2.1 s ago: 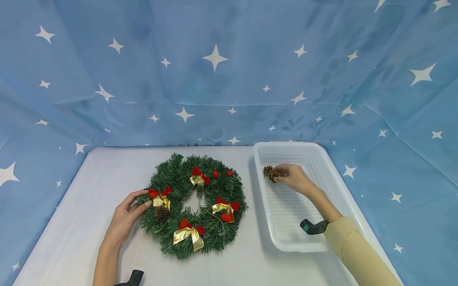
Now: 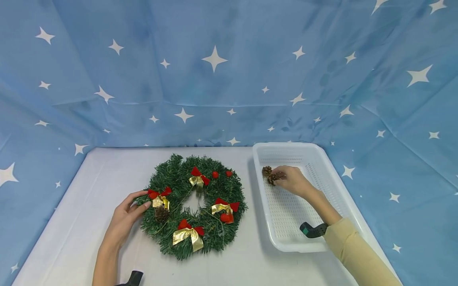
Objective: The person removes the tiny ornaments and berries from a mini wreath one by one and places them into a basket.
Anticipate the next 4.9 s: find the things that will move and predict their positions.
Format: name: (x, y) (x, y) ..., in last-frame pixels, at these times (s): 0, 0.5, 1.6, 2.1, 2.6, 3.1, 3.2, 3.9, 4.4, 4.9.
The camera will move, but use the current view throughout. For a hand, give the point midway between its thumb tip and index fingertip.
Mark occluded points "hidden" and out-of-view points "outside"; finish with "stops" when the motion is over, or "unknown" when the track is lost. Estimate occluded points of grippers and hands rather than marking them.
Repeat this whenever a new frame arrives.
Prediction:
right hand: (277, 178) (277, 178) (270, 175) (262, 178) (252, 180) (238, 182) (236, 183) (222, 184) (211, 186) (200, 188)

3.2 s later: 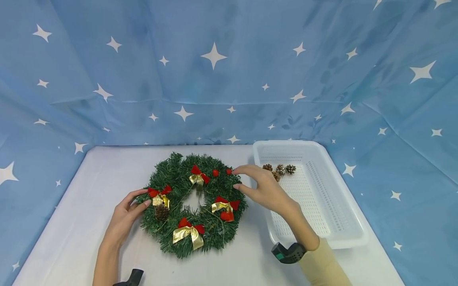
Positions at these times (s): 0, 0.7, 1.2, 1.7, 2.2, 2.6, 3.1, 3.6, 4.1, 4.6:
right hand: (236, 181) (222, 182) (211, 184) (200, 187) (189, 192) (181, 196) (171, 202) (162, 207) (156, 210) (156, 214)

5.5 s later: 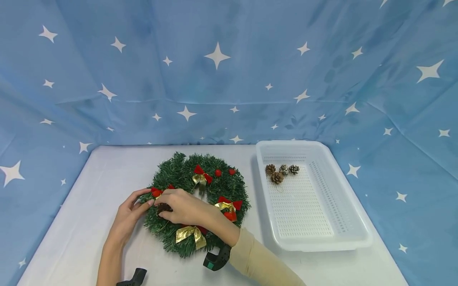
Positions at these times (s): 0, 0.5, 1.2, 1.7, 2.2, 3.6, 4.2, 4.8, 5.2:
brown pine cone: (165, 209) (173, 206) (187, 202) (207, 199) (223, 194) (262, 189) (282, 181) (291, 175) (291, 173)
right hand: (159, 212) (168, 208) (184, 203) (202, 198) (219, 194) (265, 188) (286, 180) (294, 173) (292, 171)

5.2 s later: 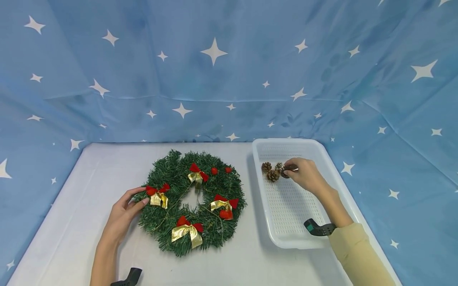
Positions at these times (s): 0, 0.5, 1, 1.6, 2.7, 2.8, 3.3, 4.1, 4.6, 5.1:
right hand: (289, 169) (288, 172) (286, 173) (286, 174) (288, 174) (289, 174) (289, 173) (286, 170) (280, 169) (274, 167)

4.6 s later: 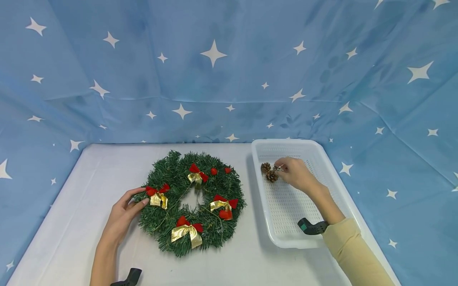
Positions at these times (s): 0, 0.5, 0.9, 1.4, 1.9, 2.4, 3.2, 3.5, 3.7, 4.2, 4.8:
right hand: (279, 169) (273, 168) (266, 166) (260, 164) (252, 165) (244, 165) (237, 167) (233, 168) (232, 168) (229, 170) (228, 171)

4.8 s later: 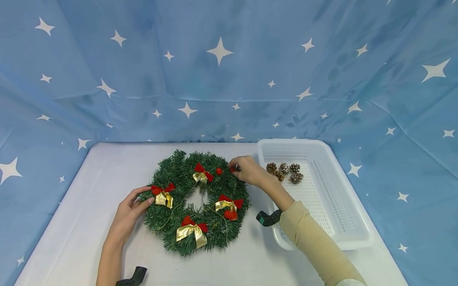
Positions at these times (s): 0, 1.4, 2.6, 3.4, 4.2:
small red berry ornament: (233, 168) (237, 165) (255, 162) (277, 163) (288, 173)
right hand: (234, 171) (239, 168) (257, 163) (279, 165) (291, 174)

